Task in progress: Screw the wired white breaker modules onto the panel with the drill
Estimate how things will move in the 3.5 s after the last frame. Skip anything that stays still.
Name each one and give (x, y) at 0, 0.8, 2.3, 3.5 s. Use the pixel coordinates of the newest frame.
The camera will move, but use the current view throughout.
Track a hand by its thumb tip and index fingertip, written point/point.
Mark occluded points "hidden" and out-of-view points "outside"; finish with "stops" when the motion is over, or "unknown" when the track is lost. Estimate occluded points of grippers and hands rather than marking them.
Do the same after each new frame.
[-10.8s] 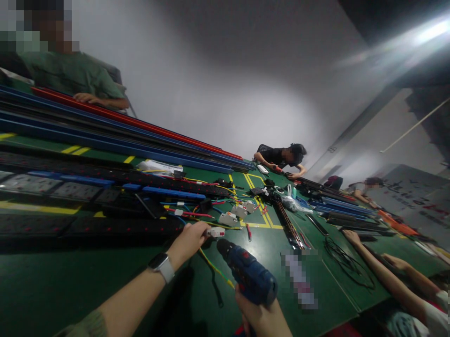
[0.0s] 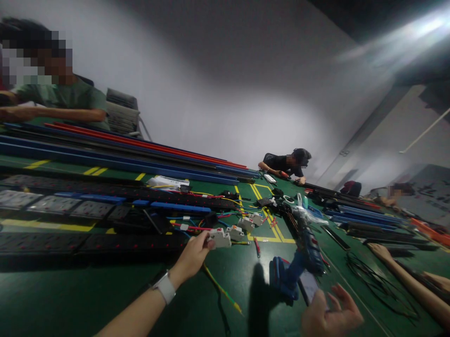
white breaker module: (219, 239) (218, 237) (224, 250) (225, 251)
short red wire: (257, 248) (244, 243) (236, 253) (237, 254)
left hand: (213, 241)/(215, 237) (212, 238)/(213, 234) (225, 254)/(227, 255) (221, 255)/(235, 254)
right hand: (310, 279)/(328, 272) (250, 250)/(245, 243) (243, 254)/(235, 250) (250, 258)/(249, 248)

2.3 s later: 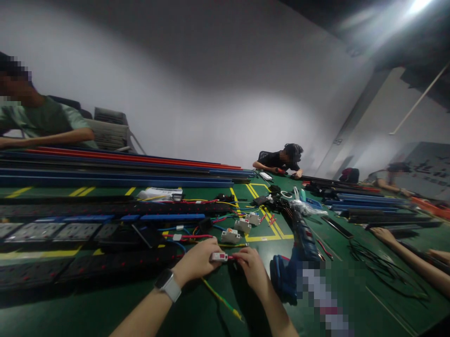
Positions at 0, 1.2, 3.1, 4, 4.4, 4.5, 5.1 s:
blue cordless drill: (299, 255) (299, 255) (288, 273) (281, 286) (278, 285) (277, 285) (276, 288)
left hand: (220, 260)/(223, 261) (216, 262)/(231, 259) (218, 264)/(229, 255) stops
right hand: (240, 258)/(232, 254) (247, 261)/(246, 250) (278, 285)/(276, 278) (275, 307)/(275, 309) (273, 304)/(272, 306) (271, 304)/(272, 309) (267, 304)/(271, 313)

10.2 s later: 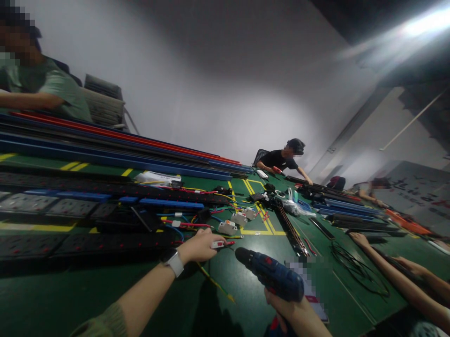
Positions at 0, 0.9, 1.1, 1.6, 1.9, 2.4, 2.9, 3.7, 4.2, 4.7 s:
right hand: (265, 288)/(267, 298) (266, 292)/(264, 293) (266, 293)/(265, 293) (266, 292)/(266, 294) (267, 292)/(265, 290) (264, 295)/(264, 295) (264, 294)/(263, 295) (265, 298)/(262, 296) (266, 294)/(264, 296) (263, 297)/(263, 297)

